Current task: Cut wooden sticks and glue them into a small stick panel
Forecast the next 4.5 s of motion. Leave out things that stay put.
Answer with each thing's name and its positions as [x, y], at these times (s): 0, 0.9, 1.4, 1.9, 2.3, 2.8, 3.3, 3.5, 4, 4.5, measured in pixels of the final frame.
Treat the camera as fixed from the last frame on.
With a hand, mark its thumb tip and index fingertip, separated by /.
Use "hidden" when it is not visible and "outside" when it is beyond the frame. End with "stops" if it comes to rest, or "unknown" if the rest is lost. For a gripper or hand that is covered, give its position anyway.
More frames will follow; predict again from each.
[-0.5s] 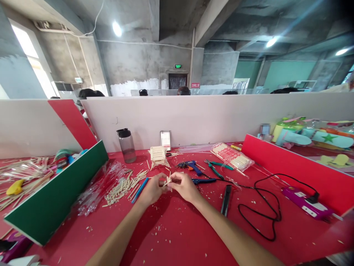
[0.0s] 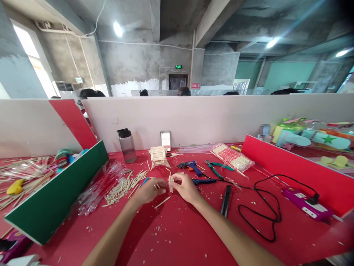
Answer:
left hand: [168, 192]/[169, 189] [165, 185]/[165, 189] [164, 183]/[167, 182] [167, 183]/[169, 183] [165, 177]/[165, 178] [160, 174]/[155, 183] [160, 176]/[157, 180] [159, 175]/[157, 182] [162, 181]/[163, 180] [165, 182]/[168, 184]
right hand: [170, 183]/[168, 184] [168, 187]/[167, 187] [166, 185]/[167, 187] [165, 187]/[165, 186] [163, 186]/[164, 188] [163, 186]/[164, 187] [163, 187]/[164, 188] [163, 188]/[165, 189] [164, 186]/[164, 186] [163, 186]/[161, 186]

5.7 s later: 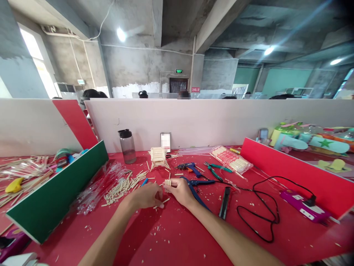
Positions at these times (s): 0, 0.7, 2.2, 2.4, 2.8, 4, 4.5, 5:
bundle of short wooden sticks: [168, 185] [167, 186] [169, 184] [169, 184] [170, 185] [165, 190] stops
short wooden stick: [163, 202] [161, 182] hidden hidden hidden hidden hidden hidden
left hand: [161, 203]/[158, 204] [160, 182]/[163, 179] [169, 199]/[171, 167] [169, 197]/[171, 167] [169, 198]/[171, 168] [168, 186]/[168, 183] [165, 187]/[167, 182] [165, 189]/[167, 184]
right hand: [162, 186]/[163, 190] [162, 187]/[162, 188] [168, 183]/[166, 182] [167, 182]/[166, 181] [168, 183]/[165, 182] [160, 191]/[163, 196] stops

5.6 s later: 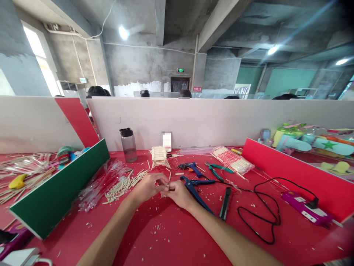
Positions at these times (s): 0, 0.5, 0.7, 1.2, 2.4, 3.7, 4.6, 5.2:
bundle of short wooden sticks: [165, 191] [165, 191] [165, 191] [165, 190] [169, 185] [170, 186] [168, 188] [169, 184]
left hand: [166, 188]/[168, 185] [163, 188]/[167, 184] [164, 188]/[166, 182] [165, 189]/[165, 184] [168, 184]/[170, 171] [168, 177]/[168, 179] [164, 185]/[167, 183] [164, 175]/[166, 172]
right hand: [160, 192]/[164, 197] [161, 191]/[163, 197] [161, 191]/[162, 197] [160, 192]/[162, 197] [166, 184]/[165, 183] [166, 186]/[164, 184] [163, 190]/[164, 194] [166, 183]/[164, 183]

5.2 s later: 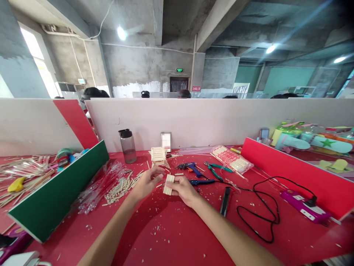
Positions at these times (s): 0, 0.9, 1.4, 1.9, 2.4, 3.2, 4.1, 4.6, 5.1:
bundle of short wooden sticks: [169, 185] [166, 192] [165, 195] [168, 195] [162, 202] stops
short wooden stick: hidden hidden [164, 179] [158, 207] hidden hidden [159, 168] stops
blue pipe cutter: [197, 183] [197, 183] [197, 183] [197, 183] [197, 183] [195, 189] [176, 177] [173, 175] [171, 174]
left hand: [164, 176]/[166, 173] [171, 179]/[170, 178] [164, 171]/[161, 170] [156, 194]/[156, 192] [155, 200]/[159, 193] [157, 179]/[161, 176] [164, 168]/[163, 174] [164, 169]/[164, 174] [163, 169]/[162, 177]
right hand: [166, 184]/[164, 183] [160, 193]/[163, 194] [159, 195]/[160, 196] [162, 195]/[164, 191] [166, 200]/[163, 191] [191, 202]/[192, 181] [175, 177]/[172, 180] [175, 177]/[173, 182] [174, 178]/[173, 184]

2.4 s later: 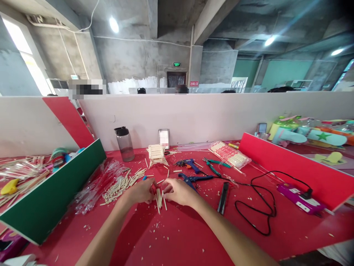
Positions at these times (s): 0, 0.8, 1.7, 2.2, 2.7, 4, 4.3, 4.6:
blue pipe cutter: [191, 182] [193, 187] [173, 177] [170, 174] [168, 173] hidden [171, 178] [170, 177]
left hand: [154, 198]/[157, 191] [155, 177]/[159, 173] [162, 166]/[161, 172] [162, 167]/[162, 172] [161, 167]/[160, 175] [162, 170]/[161, 179] stops
right hand: [165, 197]/[161, 189] [190, 199]/[191, 177] [173, 174]/[170, 178] [173, 175]/[171, 179] [173, 175]/[172, 182] unknown

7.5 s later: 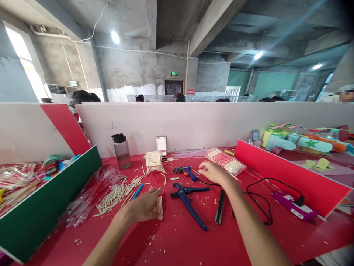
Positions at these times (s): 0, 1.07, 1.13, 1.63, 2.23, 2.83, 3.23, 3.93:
pair of long wooden chopsticks: hidden [208, 153] [206, 150] [204, 148] [209, 152] [158, 175] [156, 175] [145, 174]
clear plastic chopstick wrapper: hidden [208, 153] [206, 150] [204, 148] [209, 152] [162, 177] [161, 178] [197, 164]
left hand: [159, 219]/[163, 192] [162, 196]/[164, 192] [162, 195]/[164, 192] [162, 190]/[164, 191] [163, 191]/[164, 193] [153, 172]/[152, 176] [165, 179]/[165, 184] [127, 163]/[127, 166]
right hand: [199, 171]/[199, 170] [212, 157]/[213, 156] [212, 156]/[213, 155] [209, 153]/[208, 151] [214, 155]/[213, 156] [171, 179]/[173, 186] [164, 180]/[169, 187] [206, 167]/[205, 171]

